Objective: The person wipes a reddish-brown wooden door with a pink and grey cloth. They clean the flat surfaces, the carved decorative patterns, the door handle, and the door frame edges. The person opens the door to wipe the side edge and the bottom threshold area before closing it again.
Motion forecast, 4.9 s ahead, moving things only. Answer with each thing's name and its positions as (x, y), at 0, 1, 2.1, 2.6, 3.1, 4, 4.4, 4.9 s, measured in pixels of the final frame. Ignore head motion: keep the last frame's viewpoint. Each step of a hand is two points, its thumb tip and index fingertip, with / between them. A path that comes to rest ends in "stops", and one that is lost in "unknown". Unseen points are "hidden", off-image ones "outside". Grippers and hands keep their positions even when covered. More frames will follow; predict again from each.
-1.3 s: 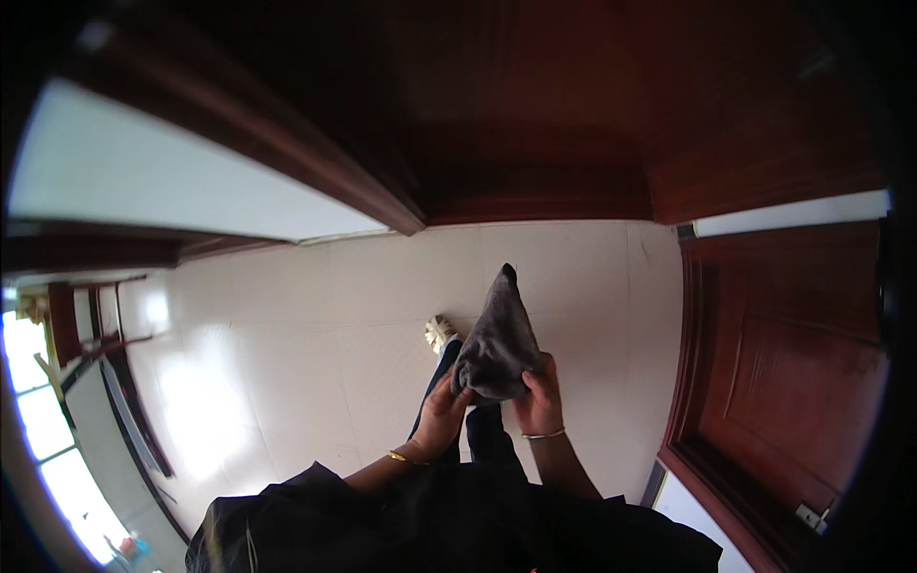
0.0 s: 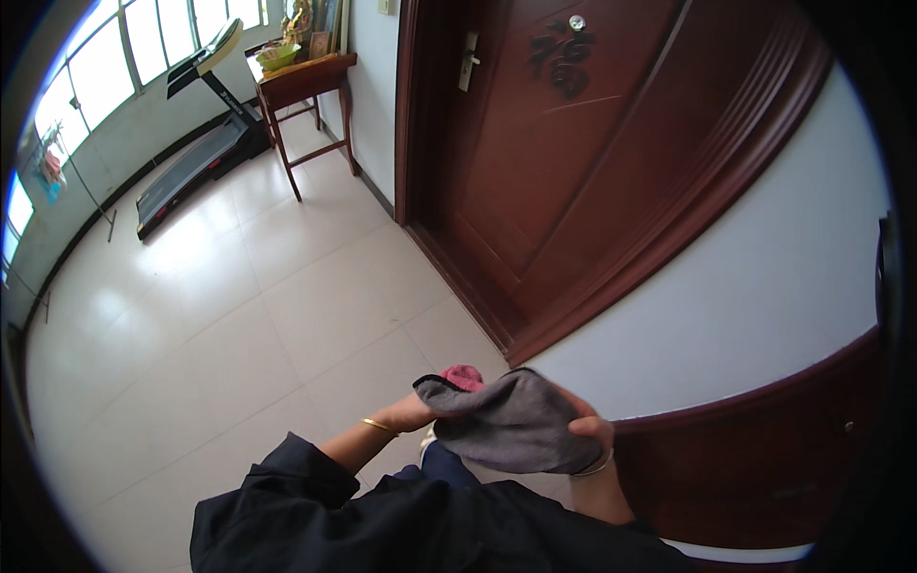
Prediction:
pink and grey cloth: (509, 421) (472, 175) (777, 142) hidden hidden hidden hidden hidden
left hand: (466, 416)/(479, 380) (423, 156)/(419, 139) (586, 48)/(602, 32) (588, 30)/(600, 14) (587, 40)/(602, 22) outside outside outside
right hand: (576, 425)/(529, 381) (517, 176)/(512, 175) (796, 127)/(830, 135) unknown

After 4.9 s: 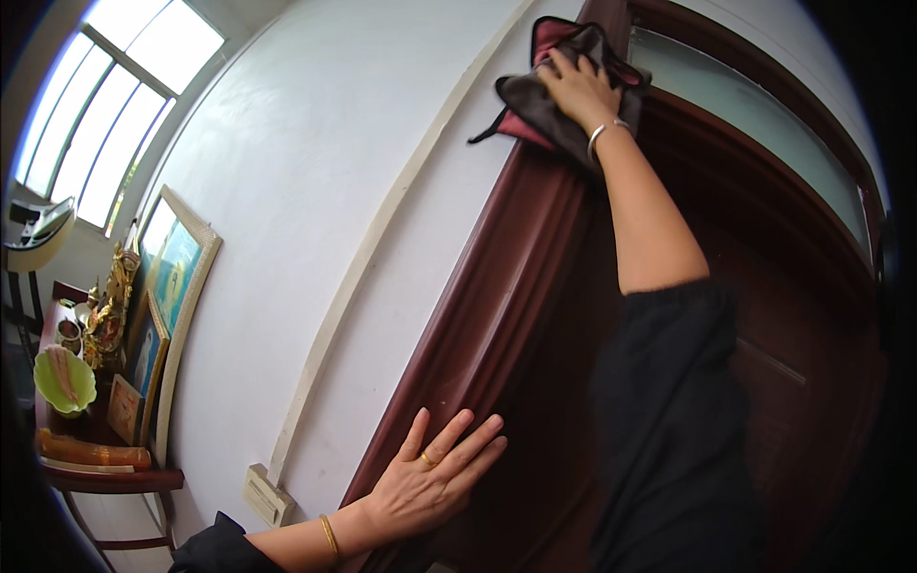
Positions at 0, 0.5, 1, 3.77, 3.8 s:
pink and grey cloth: (565, 97) (569, 110) (658, 132) (725, 227) (715, 219)
left hand: (468, 483)/(502, 442) (455, 482)/(483, 447) (433, 478)/(463, 448) (416, 468)/(439, 418) (422, 469)/(442, 420)
right hand: (546, 75)/(561, 53) (568, 88)/(581, 68) (663, 126)/(655, 91) (712, 210)/(702, 179) (701, 204)/(692, 177)

